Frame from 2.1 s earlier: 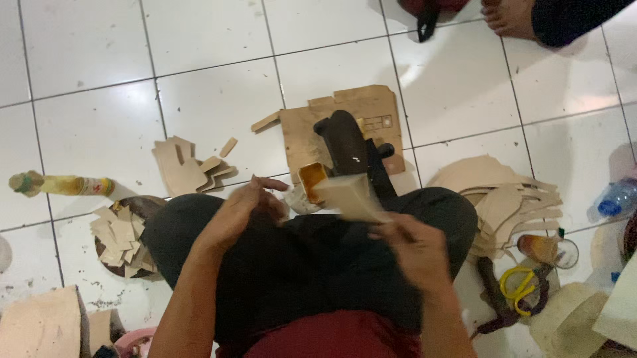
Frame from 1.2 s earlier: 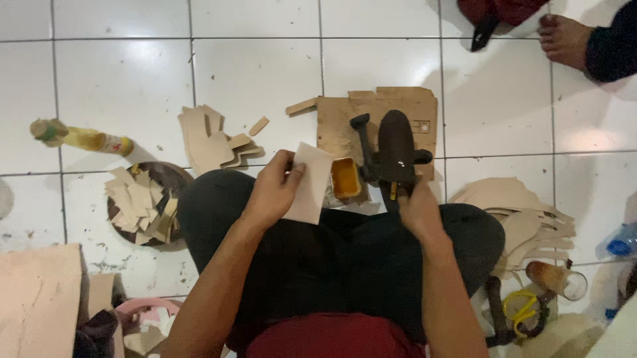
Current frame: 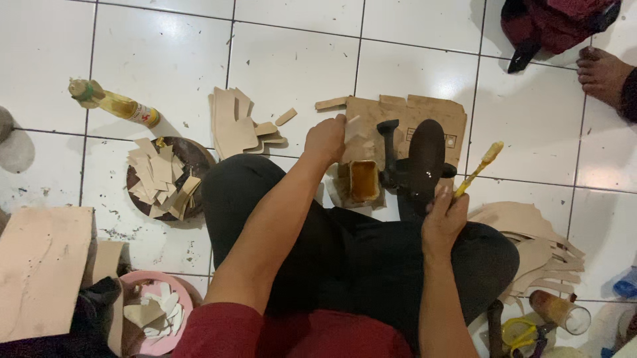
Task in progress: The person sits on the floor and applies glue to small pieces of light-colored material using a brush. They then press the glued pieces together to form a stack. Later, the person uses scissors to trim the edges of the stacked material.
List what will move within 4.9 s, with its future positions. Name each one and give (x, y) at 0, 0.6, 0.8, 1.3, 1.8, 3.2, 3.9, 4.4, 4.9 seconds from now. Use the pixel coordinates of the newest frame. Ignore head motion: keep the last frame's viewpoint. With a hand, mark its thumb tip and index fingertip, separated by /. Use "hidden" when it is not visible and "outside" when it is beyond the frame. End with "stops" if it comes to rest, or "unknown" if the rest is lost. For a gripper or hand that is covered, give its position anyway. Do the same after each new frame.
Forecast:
white rectangular sheet: (351, 137) (325, 147) (327, 145) (329, 141) (337, 135) (344, 136) (335, 139) (331, 127) (332, 125)
yellow glue brush: (478, 170) (478, 126) (490, 123) (532, 123) (555, 197) (416, 150) (402, 161) (403, 167) (401, 166)
black cobbler's anvil: (420, 164) (420, 158) (428, 155) (459, 155) stops
brown cardboard mat: (404, 134) (404, 134) (408, 133) (426, 130) stops
square glue container: (363, 180) (366, 180) (367, 180) (365, 179) (363, 181) (392, 168) (395, 157) stops
left hand: (338, 141)/(341, 126) (350, 177)/(351, 158) (349, 177)/(354, 158) (349, 175)/(349, 165) (333, 154)/(319, 128) (329, 142)/(325, 133) (339, 164)/(337, 143) (340, 155)/(335, 140) (342, 154)/(336, 136)
right hand: (452, 189)/(443, 201) (427, 146)/(444, 145) (433, 137)/(449, 142) (472, 138)/(485, 152) (504, 193)/(502, 199) (378, 183)/(401, 185) (413, 185)/(410, 195) stops

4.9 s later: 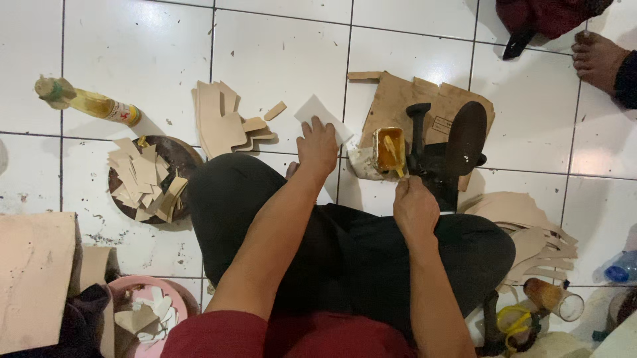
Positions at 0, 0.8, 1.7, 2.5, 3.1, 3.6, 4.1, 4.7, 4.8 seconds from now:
yellow glue brush: (395, 159) (385, 183) (356, 156) (351, 156) (358, 151) (363, 164) (401, 160) (363, 175) (358, 157)
left hand: (334, 147)/(327, 129) (331, 146)/(325, 128) (330, 145)/(329, 135) (333, 127)/(337, 123) (330, 131)/(337, 125) stops
right hand: (405, 182)/(406, 189) (401, 203)/(399, 215) (367, 180)/(367, 184) (362, 183)/(362, 187) (368, 176)/(368, 183) (379, 191)/(378, 197) (407, 188)/(408, 196) (380, 201)/(382, 209) (374, 183)/(373, 188)

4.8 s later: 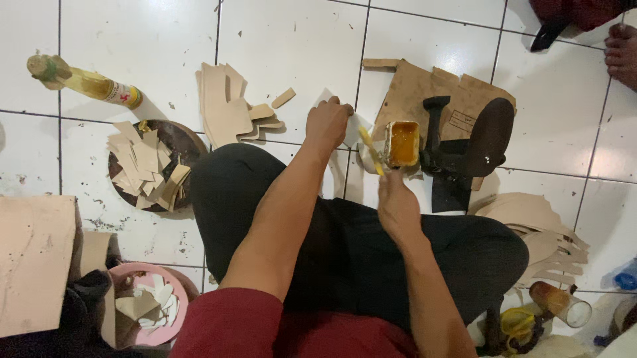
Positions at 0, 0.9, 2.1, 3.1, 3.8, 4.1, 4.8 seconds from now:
yellow glue brush: (370, 150) (368, 146) (372, 154) (407, 133) (401, 144) stops
left hand: (340, 123)/(350, 113) (340, 122)/(351, 113) (342, 121)/(351, 115) (272, 83)/(279, 66) (120, 168)/(115, 160) (138, 166)/(116, 158) (249, 135)/(263, 125)
right hand: (387, 179)/(385, 184) (382, 172)/(383, 180) (384, 181)/(385, 191) (405, 161)/(410, 166) (391, 168)/(410, 168) (391, 175)/(414, 168) (369, 179)/(375, 171)

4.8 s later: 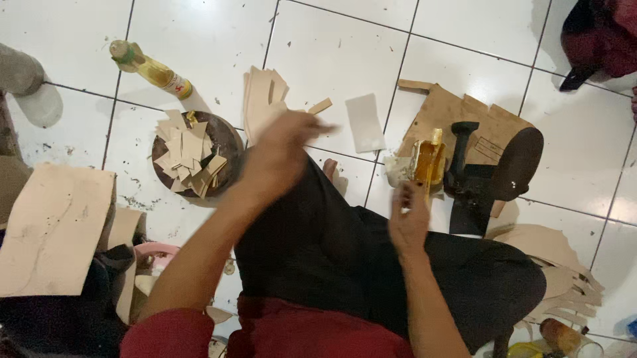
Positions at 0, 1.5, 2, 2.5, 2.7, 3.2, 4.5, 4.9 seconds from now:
white rectangular sheet: (365, 123) (366, 121) (366, 121) (365, 120) (364, 121) (352, 126) (383, 120) (374, 104)
small tan strip: (326, 129) (374, 151) (374, 147) (376, 145) (376, 145) (385, 155) (395, 159) (402, 166)
left hand: (301, 135)/(315, 128) (350, 148)/(357, 140) (351, 146)/(356, 139) (351, 148)/(358, 139) (351, 150)/(358, 138) (354, 153)/(355, 147) (360, 149)/(364, 137) (381, 139)/(370, 136)
right hand: (397, 192)/(404, 185) (390, 146)/(389, 144) (392, 143)/(388, 141) (393, 143)/(392, 140) (394, 142)/(393, 141) (406, 160)/(404, 154) (404, 177)/(408, 174) (408, 186)/(410, 181)

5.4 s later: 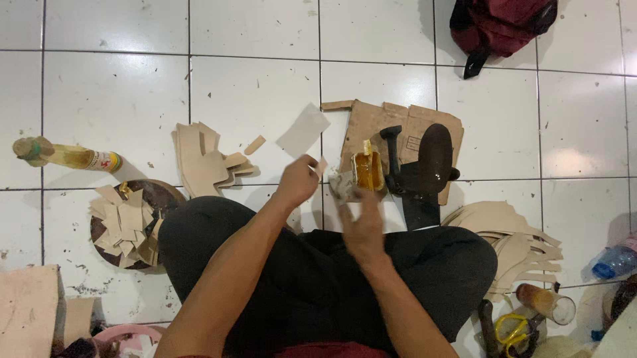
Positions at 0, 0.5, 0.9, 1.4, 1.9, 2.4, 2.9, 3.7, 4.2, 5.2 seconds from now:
yellow glue brush: (370, 165) (367, 162) (366, 139) (361, 142) (361, 137) (362, 123) (368, 123) (369, 143) (368, 154) (344, 175)
square glue container: (368, 170) (365, 169) (365, 147) (358, 150) (362, 138) stops
small tan strip: (320, 167) (319, 166) (321, 162) (336, 158) (323, 178) (330, 160) (330, 160) (329, 162) (329, 162) (328, 167)
glue-stained whitish block: (342, 185) (342, 185) (342, 185) (333, 169) (335, 184) (335, 168) stops
left hand: (310, 172)/(313, 166) (309, 172)/(312, 164) (314, 171)/(312, 167) (329, 160)/(329, 162) (312, 190)/(309, 191) (318, 169)/(317, 169) (317, 173)/(315, 170) stops
right hand: (344, 204)/(353, 191) (354, 184)/(387, 156) (356, 160)/(388, 132) (348, 163)/(380, 139) (351, 150)/(380, 129) (349, 149)/(377, 123) (372, 139)/(383, 150) (379, 169)/(380, 156) (381, 177)/(380, 169) (357, 198)/(355, 191)

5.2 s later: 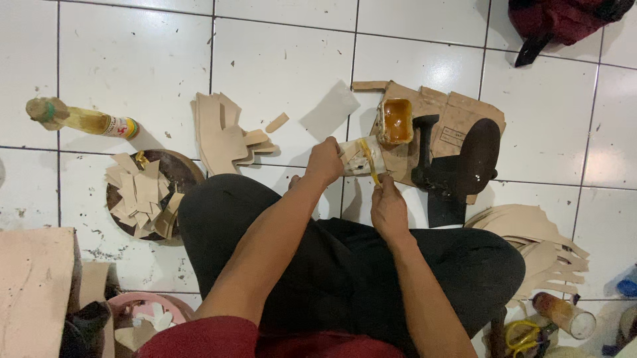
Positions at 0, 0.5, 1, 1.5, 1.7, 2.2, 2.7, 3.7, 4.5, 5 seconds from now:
yellow glue brush: (369, 162) (364, 169) (364, 166) (402, 150) (403, 135) (394, 168) (355, 175) (363, 171) (397, 170) (396, 175)
small tan strip: (351, 151) (349, 152) (349, 152) (351, 151) (350, 153) (349, 154) (352, 151) (353, 149) (341, 138) (341, 140)
left hand: (335, 159)/(335, 156) (335, 155)/(334, 154) (334, 159)/(333, 155) (333, 158)/(333, 154) (333, 161)/(332, 157) (332, 162)/(331, 157) (338, 162)/(334, 155) (337, 162)/(334, 152) (324, 148)/(325, 141) (332, 145)/(332, 138)
right hand: (379, 188)/(378, 180) (375, 194)/(372, 187) (376, 190)/(374, 183) (404, 181)/(409, 173) (410, 164)/(413, 158) (403, 197)/(406, 191) (372, 197)/(369, 189) (382, 194)/(379, 186) (412, 203)/(407, 192) (407, 199)/(417, 187)

